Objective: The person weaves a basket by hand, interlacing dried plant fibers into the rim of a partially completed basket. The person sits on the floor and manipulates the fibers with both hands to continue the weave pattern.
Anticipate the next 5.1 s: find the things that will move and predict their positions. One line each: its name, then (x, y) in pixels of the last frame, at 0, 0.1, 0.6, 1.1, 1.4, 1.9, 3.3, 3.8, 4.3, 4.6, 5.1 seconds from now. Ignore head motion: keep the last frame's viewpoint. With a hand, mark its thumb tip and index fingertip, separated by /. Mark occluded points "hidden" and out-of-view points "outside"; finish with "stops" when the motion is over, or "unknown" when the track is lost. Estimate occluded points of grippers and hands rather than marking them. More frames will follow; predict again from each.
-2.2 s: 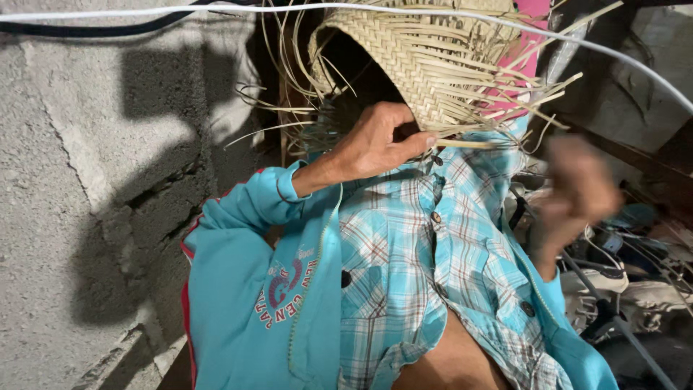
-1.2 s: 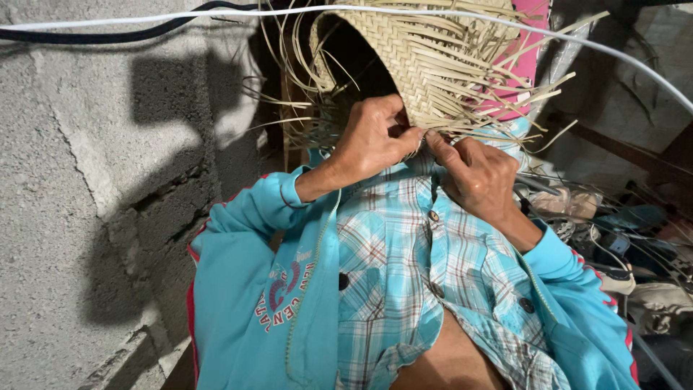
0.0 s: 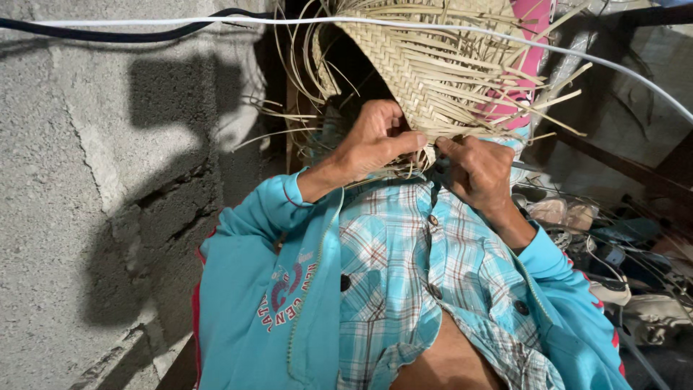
left hand: (424, 137)/(435, 126) (426, 138)/(437, 125) (416, 131)/(416, 120) (418, 198)/(415, 199) (284, 295)/(305, 288) (412, 147)/(410, 144) (436, 147)/(427, 138) (429, 147)/(439, 143) (429, 139)/(428, 148) (426, 140)/(420, 153) (431, 133)/(436, 127)
right hand: (458, 154)/(444, 139) (457, 151)/(445, 140) (446, 146)/(448, 141) (443, 139)/(453, 136) (441, 141)/(450, 137) (436, 142)/(447, 138) (456, 151)/(446, 139) (467, 172)/(444, 141) (545, 168)/(535, 138) (577, 180)/(577, 144) (524, 163)/(512, 142)

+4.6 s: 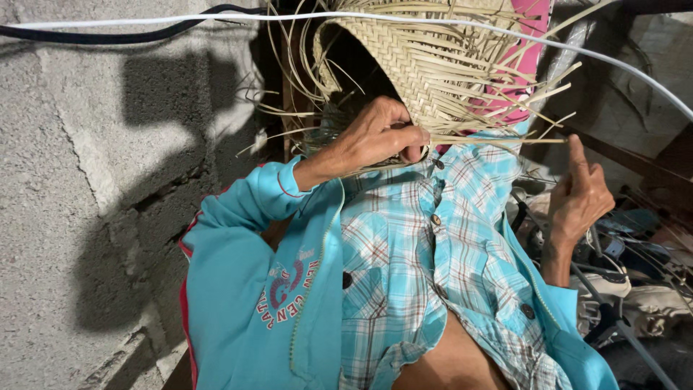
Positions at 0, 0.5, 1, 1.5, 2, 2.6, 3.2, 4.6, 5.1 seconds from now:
thin metal weaving tool: hidden hidden hidden (530, 178) (526, 171) (521, 164) (521, 166) (525, 160) (527, 157)
left hand: (426, 138)/(419, 152) (431, 132)/(435, 125) (432, 136)/(430, 135) (427, 132)/(435, 127) (426, 135)/(430, 129) (411, 135)/(416, 123) (423, 144)/(418, 137) (420, 137)/(411, 136) (421, 136)/(418, 130)
right hand: (574, 176)/(575, 141) (523, 161)/(512, 140) (465, 170)/(445, 136) (452, 162)/(437, 135) (453, 153)/(445, 134) (441, 138)/(441, 131) (444, 141)/(440, 132) (437, 139)/(439, 132) (437, 137)/(442, 134)

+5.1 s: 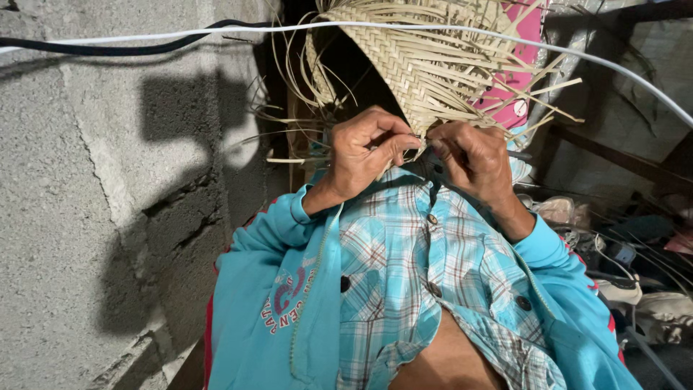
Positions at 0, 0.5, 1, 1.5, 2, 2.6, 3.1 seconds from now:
partially woven straw basket: (406, 70) (408, 72) (408, 76) (408, 84) (403, 76) stops
thin metal weaving tool: (520, 156) (524, 163) (530, 179) hidden hidden hidden hidden
left hand: (414, 139)/(411, 133) (420, 141)/(415, 123) (425, 147)/(433, 142) (434, 158)/(438, 158) (425, 144)/(433, 144) (427, 135)/(431, 132) (428, 136)/(429, 136)
right hand: (432, 141)/(436, 137) (442, 147)/(439, 136) (460, 165)/(437, 136) (471, 177)/(446, 147) (508, 176)/(491, 149) (480, 177)/(461, 147) (467, 173)/(443, 139)

